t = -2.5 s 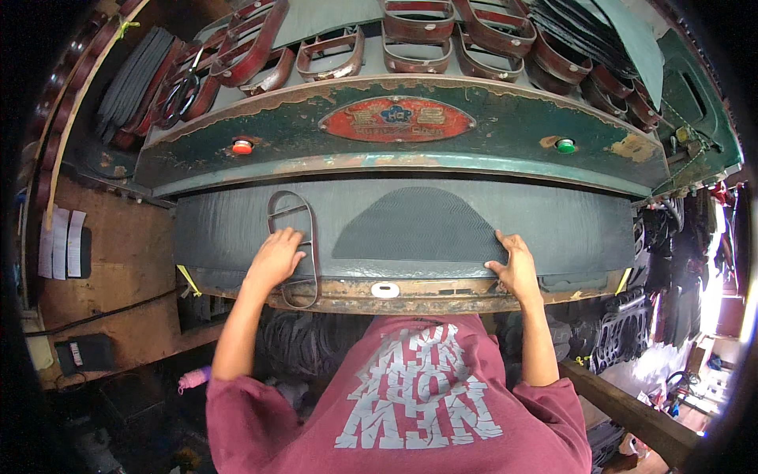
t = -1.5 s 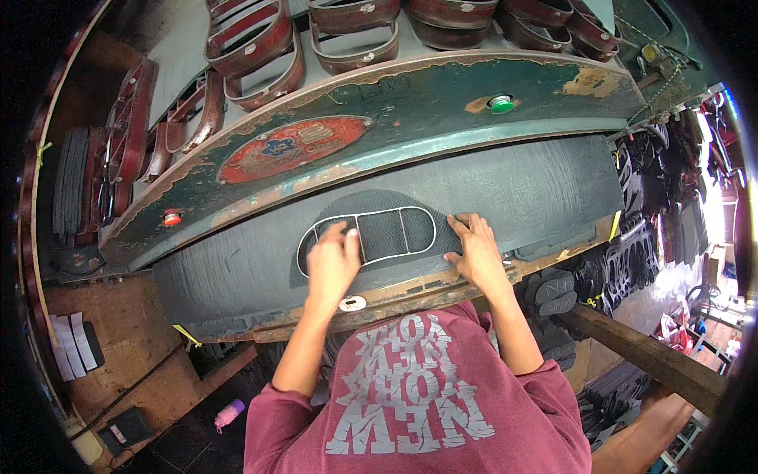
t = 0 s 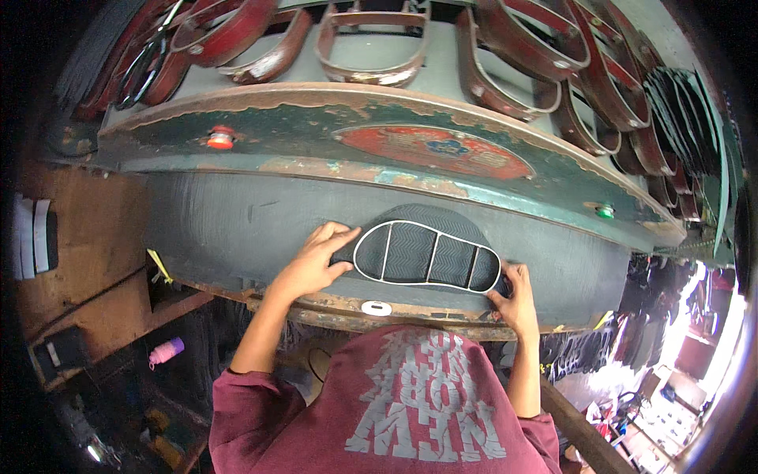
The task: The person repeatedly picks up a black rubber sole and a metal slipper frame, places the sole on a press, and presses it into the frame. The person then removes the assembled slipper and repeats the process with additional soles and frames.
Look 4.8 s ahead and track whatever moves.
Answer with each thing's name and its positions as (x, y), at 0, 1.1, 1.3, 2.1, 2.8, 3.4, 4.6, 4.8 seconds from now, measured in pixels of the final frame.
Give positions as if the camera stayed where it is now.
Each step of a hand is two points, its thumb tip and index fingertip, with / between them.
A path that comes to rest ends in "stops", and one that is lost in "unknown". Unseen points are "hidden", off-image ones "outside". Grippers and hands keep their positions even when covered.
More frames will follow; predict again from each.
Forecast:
half-round textured black rubber sheet: (424, 246) hidden hidden hidden hidden hidden (452, 347) (452, 347)
sliding press table with gray mat: (391, 255) (391, 255) (391, 255) (391, 255) (414, 195) (404, 201) (398, 249) (398, 249)
left hand: (351, 267)/(359, 233) (180, 291)/(142, 264) (180, 287)/(143, 261) (211, 167)/(179, 150) (334, 231)/(325, 227) (322, 234)/(318, 227) (322, 254)/(317, 249) (334, 252)/(326, 255)
right hand: (490, 293)/(502, 261) (605, 334)/(647, 324) (606, 334)/(647, 325) (644, 251)/(665, 239) (439, 265)/(459, 238) (434, 265)/(450, 245) (411, 299)/(415, 284) (400, 301)/(406, 293)

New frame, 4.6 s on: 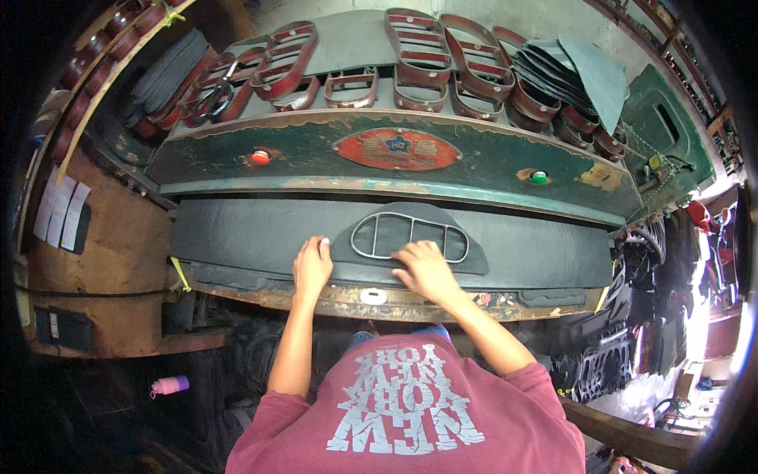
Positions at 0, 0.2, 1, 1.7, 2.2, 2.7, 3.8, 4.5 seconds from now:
sole-shaped metal cutting frame: (410, 238) (408, 257) (430, 250) (453, 242) (449, 254) (471, 281) (534, 268) (502, 259)
half-round textured black rubber sheet: (410, 235) (410, 235) (232, 374) hidden hidden hidden hidden hidden
cut black rubber sole: hidden hidden hidden hidden (440, 259) (459, 268) (201, 68) (286, 45)
left hand: (326, 245)/(322, 248) (336, 249)/(329, 257) (243, 397)/(249, 390) (284, 406)/(285, 408) (239, 361)/(242, 356) (467, 319)/(464, 275) (159, 117)/(171, 93) (497, 67)/(500, 35)
right hand: (400, 277)/(402, 265) (391, 285)/(396, 279) (418, 262)/(426, 264) (480, 283)/(471, 280) (460, 290)/(462, 288) (493, 296)/(478, 285) (522, 281)/(528, 284) (476, 282)/(482, 274)

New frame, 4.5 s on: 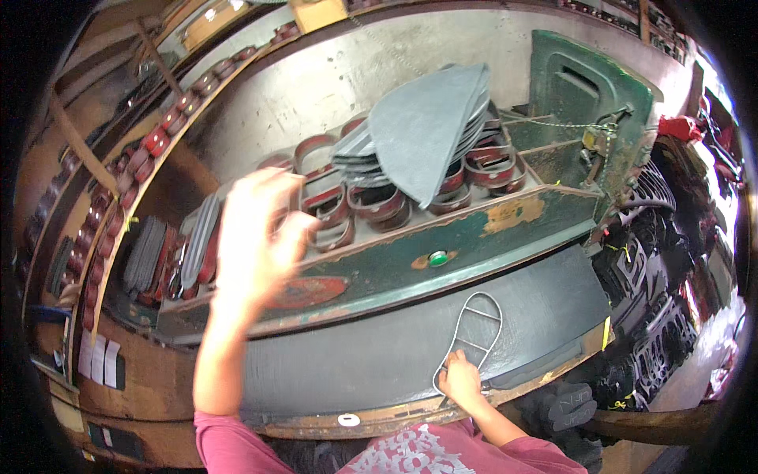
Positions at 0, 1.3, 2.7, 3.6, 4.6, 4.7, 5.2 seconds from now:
sole-shaped metal cutting frame: (470, 340) (468, 338) (440, 356) stops
half-round textured black rubber sheet: hidden (416, 111) (377, 406) (220, 409) (212, 419) (216, 430) (198, 396)
smooth gray rubber sheet: (426, 124) (418, 91) (341, 402) (339, 367) (343, 386) (355, 387) (355, 375)
left hand: (297, 225)/(285, 192) (341, 148)/(339, 130) (283, 425)/(281, 418) (162, 416)/(158, 411) (170, 414)/(166, 411) (176, 422)/(171, 417) (141, 401)/(136, 396)
right hand: (444, 374)/(450, 364) (438, 374)/(443, 365) (423, 406)/(440, 398) (349, 408)/(340, 396) (388, 402)/(396, 398) (392, 404)/(395, 402) (321, 434)/(331, 433)

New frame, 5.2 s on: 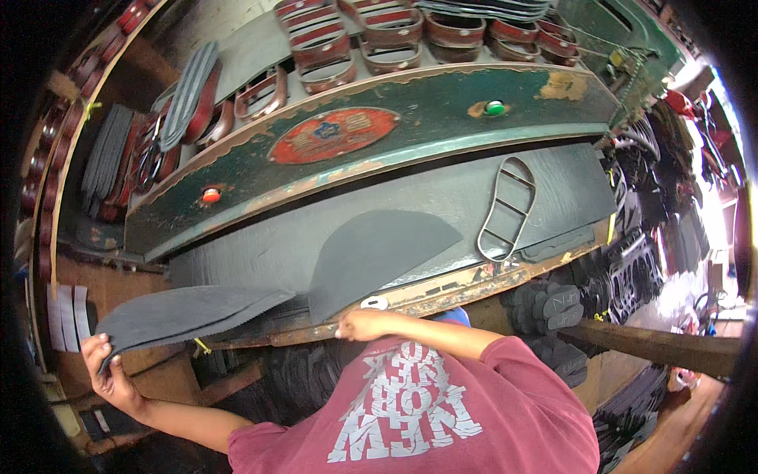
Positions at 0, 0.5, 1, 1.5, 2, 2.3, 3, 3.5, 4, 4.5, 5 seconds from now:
half-round textured black rubber sheet: (189, 314) (356, 255) (366, 257) (368, 256) (368, 258) (334, 285) (276, 335) (280, 333) (285, 329) (293, 308) (364, 257)
smooth gray rubber sheet: (377, 252) (443, 234) (443, 234) (443, 234) (443, 234) (443, 234) (380, 248) (504, 123) outside outside outside
left hand: (117, 352)/(109, 347) (428, 252)/(437, 224) (318, 307)/(296, 297) (314, 307)/(299, 303) (322, 313)/(304, 307) (319, 299)/(285, 279) (261, 363)/(248, 363) (263, 356)/(249, 357) (268, 350)/(245, 356) (282, 339)/(240, 335) (326, 277)/(308, 270)
right hand: (339, 335)/(347, 332) (467, 290)/(474, 288) (436, 243)/(446, 230) (434, 238)/(447, 217) (422, 237)/(433, 226) (402, 296)/(379, 280) (415, 232)/(424, 213) (581, 86)/(560, 67) (581, 8)/(573, 14) (558, 0)/(568, 3) (409, 251)/(405, 215)

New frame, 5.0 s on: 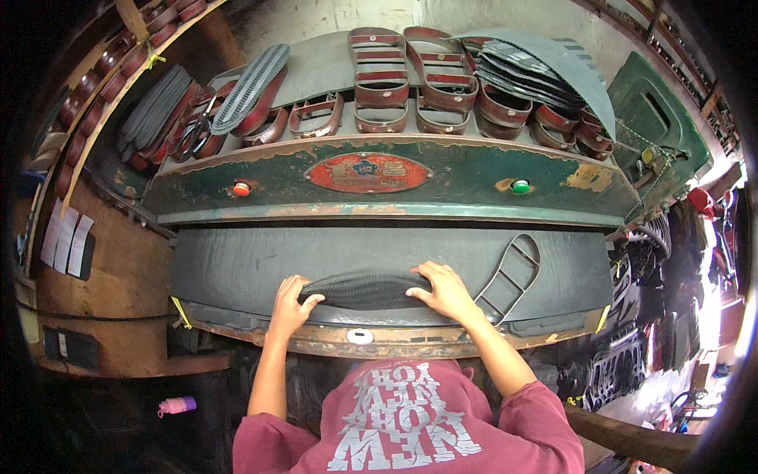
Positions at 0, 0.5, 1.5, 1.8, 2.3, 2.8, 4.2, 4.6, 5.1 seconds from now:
sole-shaped metal cutting frame: (508, 280) (508, 280) (508, 280) (508, 280) (508, 280) (511, 274) (379, 284) (379, 285) (375, 260)
half-round textured black rubber sheet: (365, 290) (352, 269) (376, 282) (375, 281) (378, 282) (376, 281) (380, 278) (381, 278) (375, 257)
left hand: (325, 298)/(310, 286) (302, 283)/(283, 270) (312, 301)/(302, 284) (318, 303)/(307, 285) (315, 313)/(313, 298) (298, 306)/(287, 287) (323, 309)/(320, 280) (323, 310)/(320, 287) (310, 291)/(312, 268)
right hand: (407, 297)/(413, 263) (400, 289)/(406, 269) (435, 314)/(442, 280) (438, 312)/(444, 280) (439, 312)/(443, 285) (483, 285)/(501, 286) (428, 313)/(439, 277) (433, 313)/(443, 279) (468, 276)/(465, 255)

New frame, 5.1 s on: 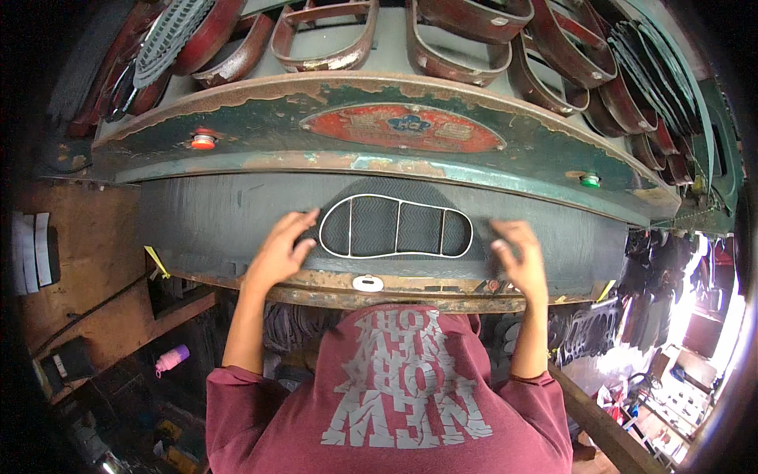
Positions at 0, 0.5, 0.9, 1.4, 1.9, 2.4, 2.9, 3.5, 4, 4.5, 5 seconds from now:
sliding press table with gray mat: (391, 235) (391, 235) (391, 235) (391, 235) (391, 235) (391, 235) (391, 235) (400, 192) (410, 167) (384, 224) (371, 230)
left hand: (308, 242)/(310, 213) (158, 166)/(119, 160) (147, 191)/(114, 184) (147, 185)/(126, 167) (145, 180)/(129, 166) (145, 182)/(125, 167) (251, 277)/(234, 270) (329, 211)/(323, 204) (342, 178)/(327, 170) (332, 241)/(327, 240) (320, 218)/(314, 218)
right hand: (498, 244)/(500, 219) (600, 183)/(640, 173) (597, 196)/(635, 182) (596, 195)/(631, 180) (592, 188)/(629, 176) outside (445, 316)/(452, 297) (434, 234)/(462, 208) (446, 211)/(471, 180) (441, 273)/(451, 265) (395, 254)/(397, 246)

